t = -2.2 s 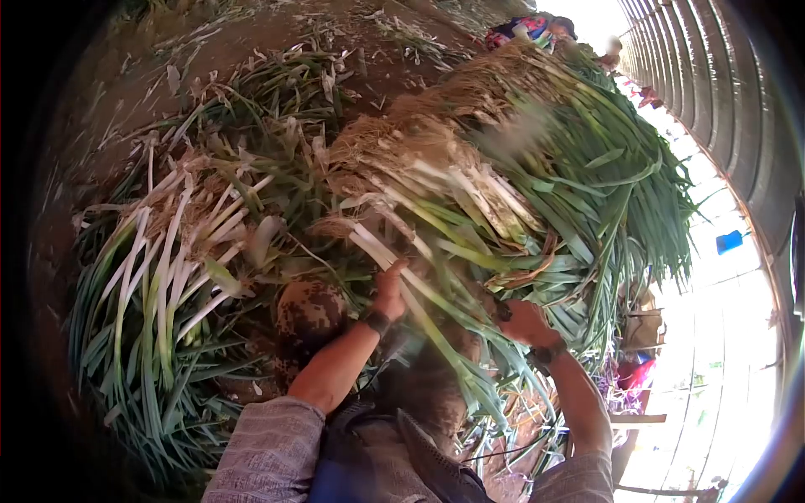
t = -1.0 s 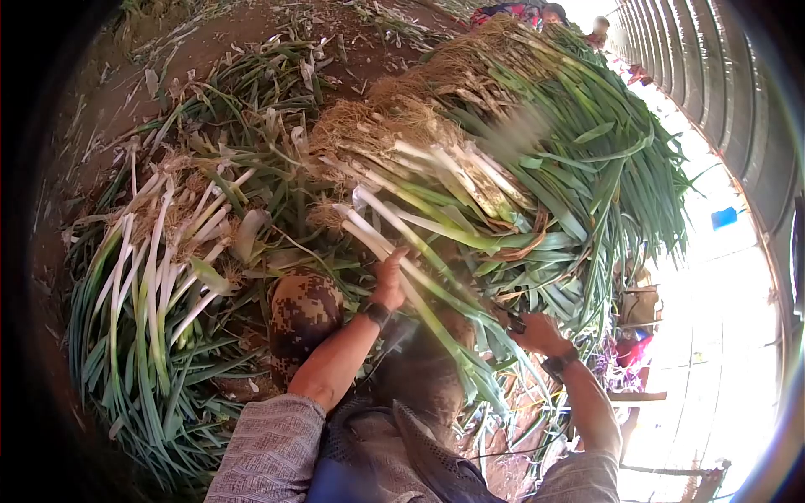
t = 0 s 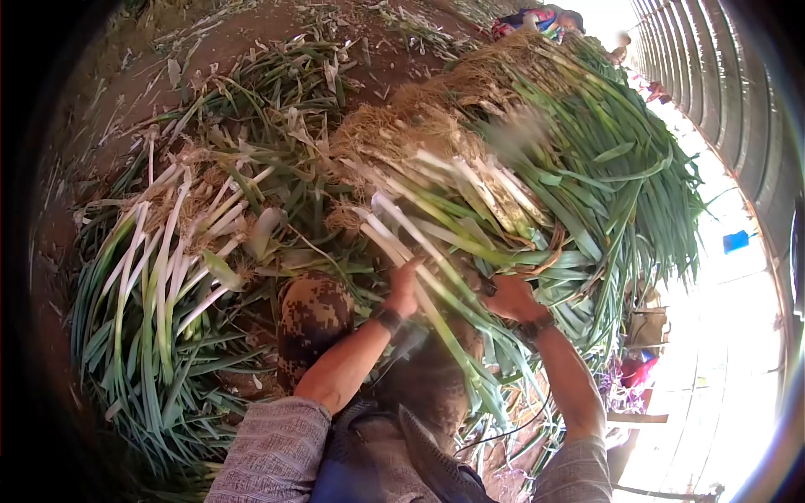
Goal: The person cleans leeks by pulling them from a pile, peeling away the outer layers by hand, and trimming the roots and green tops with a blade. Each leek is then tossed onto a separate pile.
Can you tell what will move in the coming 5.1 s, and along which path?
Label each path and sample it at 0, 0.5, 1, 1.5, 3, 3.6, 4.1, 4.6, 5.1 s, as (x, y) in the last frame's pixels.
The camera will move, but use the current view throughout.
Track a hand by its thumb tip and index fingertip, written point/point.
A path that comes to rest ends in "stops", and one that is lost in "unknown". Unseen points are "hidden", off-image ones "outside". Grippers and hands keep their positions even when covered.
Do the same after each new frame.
dark-handled metal leek-cleaning tool: (475, 279) (467, 269) (448, 241) (471, 251) (485, 315) (545, 308) (562, 337) (555, 336) (549, 342)
small bunch of peeled leeks: (435, 309) (435, 273) (428, 272) (433, 272) hidden hidden hidden hidden hidden
bunch of unpeeled leeks: (485, 201) (485, 201) (485, 201) (485, 201) (485, 201) (485, 201) (481, 200) (457, 241) (425, 236)
left hand: (424, 251)/(428, 249) (395, 209)/(397, 209) (399, 218)/(404, 221) (406, 218)/(413, 215) unknown
right hand: (481, 292)/(491, 287) (467, 281)/(480, 275) (448, 254)/(462, 257) (474, 266)/(484, 260) (494, 336)/(505, 325) (542, 333)/(551, 336) (563, 361)/(571, 361) (555, 357)/(564, 360) (552, 360)/(558, 360)

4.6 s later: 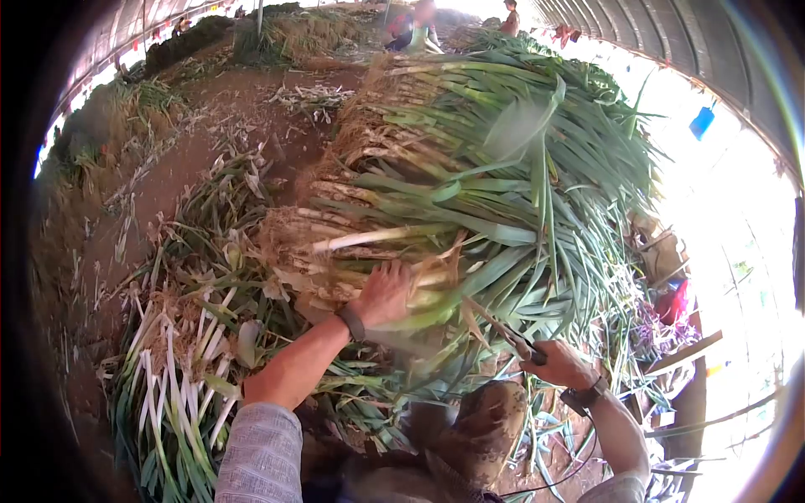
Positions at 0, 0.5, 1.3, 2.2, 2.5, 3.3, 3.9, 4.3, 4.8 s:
dark-handled metal leek-cleaning tool: (516, 340) (508, 349) (397, 330) (421, 353) (428, 360) (430, 364) (387, 331) stops
bunch of unpeeled leeks: (400, 287) (377, 294) (393, 276) stops
thick leek: hidden hidden (338, 293) (350, 295) (362, 308) (363, 333) (373, 344) (364, 342) (357, 348)
left hand: (408, 302)/(404, 268) (324, 292)/(332, 261) (352, 313)/(354, 310) (337, 286)/(342, 289) (347, 302)/(361, 302) (353, 305)/(353, 314) (377, 331)/(377, 336) (365, 331)/(366, 336) (362, 340)/(368, 343)
right hand: (524, 361)/(539, 357) (516, 366)/(529, 362) (406, 340)/(419, 329) (432, 363)/(437, 347) (437, 368)/(441, 353) (438, 372)/(443, 354) (394, 339)/(405, 332) (398, 345)/(408, 337) (402, 348)/(407, 336)

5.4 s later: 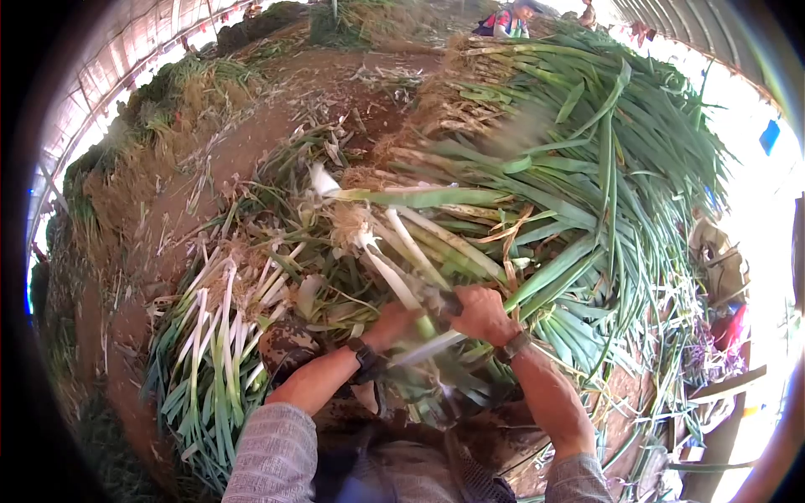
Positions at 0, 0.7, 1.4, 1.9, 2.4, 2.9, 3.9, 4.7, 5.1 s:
dark-handled metal leek-cleaning tool: (440, 302) (439, 302) (495, 336) (516, 351) (506, 340) (484, 334) (477, 340) (484, 314) (491, 304)
thick leek: (418, 314) (413, 318) (217, 228) (250, 305) (288, 302) stops
slender leek: hidden hidden hidden hidden (427, 334) (418, 326) (388, 312) (427, 267) (447, 276)
left hand: (420, 307)/(422, 304) (419, 314)/(419, 309) (193, 153)/(198, 166) (351, 287)/(348, 288) (408, 346)/(410, 347) (414, 327)/(416, 326) (399, 313)/(402, 312) (420, 261)/(427, 266) (448, 281)/(440, 279)
right hand: (449, 306)/(457, 298) (449, 315)/(459, 302) (506, 348)/(517, 340) (525, 365)/(535, 357) (513, 352)/(525, 348) (490, 340)/(502, 338) (482, 346)/(492, 335) (487, 328)/(501, 322) (493, 317)/(507, 313)

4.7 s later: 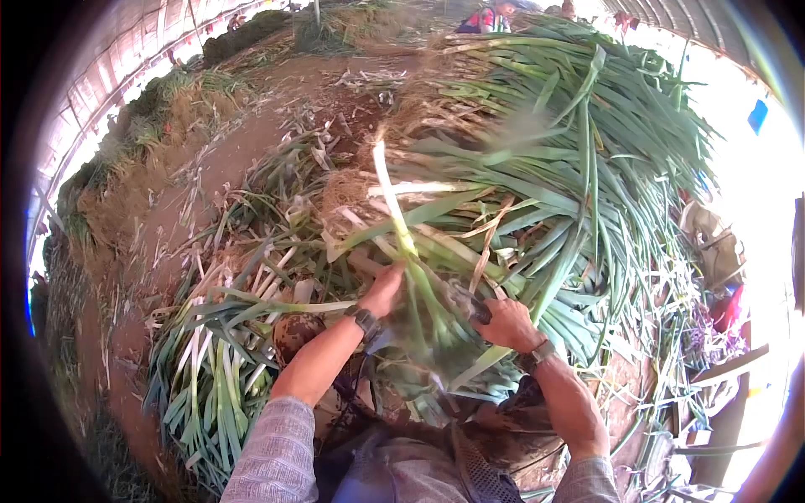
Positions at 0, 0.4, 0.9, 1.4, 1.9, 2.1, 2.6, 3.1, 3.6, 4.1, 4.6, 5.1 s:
dark-handled metal leek-cleaning tool: (470, 304) (477, 295) (488, 314) (462, 282) (453, 268) (450, 269) (458, 291) (470, 310) (442, 290) (433, 279) (435, 281) (423, 296)
slender leek: (413, 262) (434, 270) (423, 263) (421, 252) (415, 270) (410, 271) (403, 278) (200, 219) (197, 338) (221, 322) stops
long leek: (402, 260) (402, 260) (402, 260) (402, 260) (402, 260) (402, 260) (402, 260) (402, 260) (402, 260) (390, 257) (407, 277) (401, 294)
left hand: (405, 256)/(413, 261) (434, 275)/(427, 273) (419, 254)/(422, 253) (411, 233)/(413, 232) (412, 258)/(414, 257) (402, 258)/(410, 261) (378, 246)/(388, 244) (179, 145)/(187, 142) (211, 248)/(210, 247) (383, 245)/(382, 248) (396, 262)/(399, 262) (399, 289)/(403, 290)
right hand: (474, 318)/(488, 311) (479, 307)/(494, 302) (494, 325)/(506, 317) (465, 294)/(480, 288) (455, 279)/(468, 275) (454, 277)/(466, 270) (463, 302)/(475, 295) (480, 323)/(492, 315) (450, 304)/(465, 296) (431, 290)/(446, 282) (437, 290)/(449, 283) (429, 305)/(441, 295)

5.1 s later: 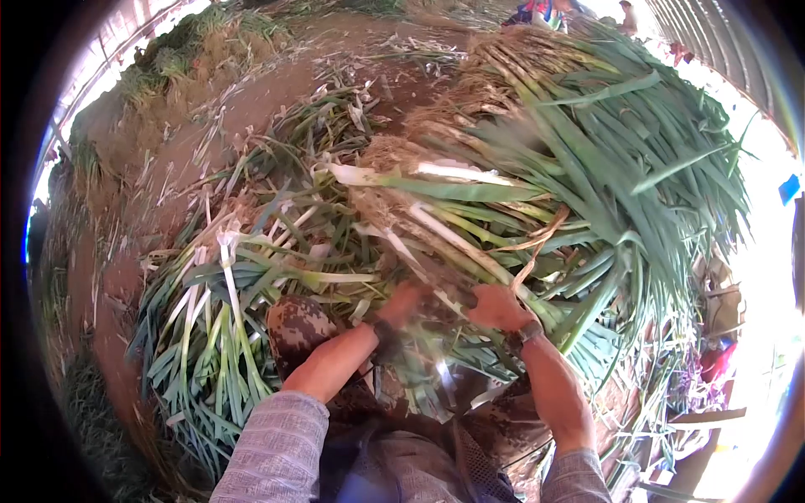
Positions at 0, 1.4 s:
dark-handled metal leek-cleaning tool: (458, 294) (496, 311)
long leek: (434, 287) (280, 185)
left hand: (431, 280)/(435, 282) (240, 114)/(242, 101)
right hand: (464, 306)/(475, 296) (502, 326)/(509, 317)

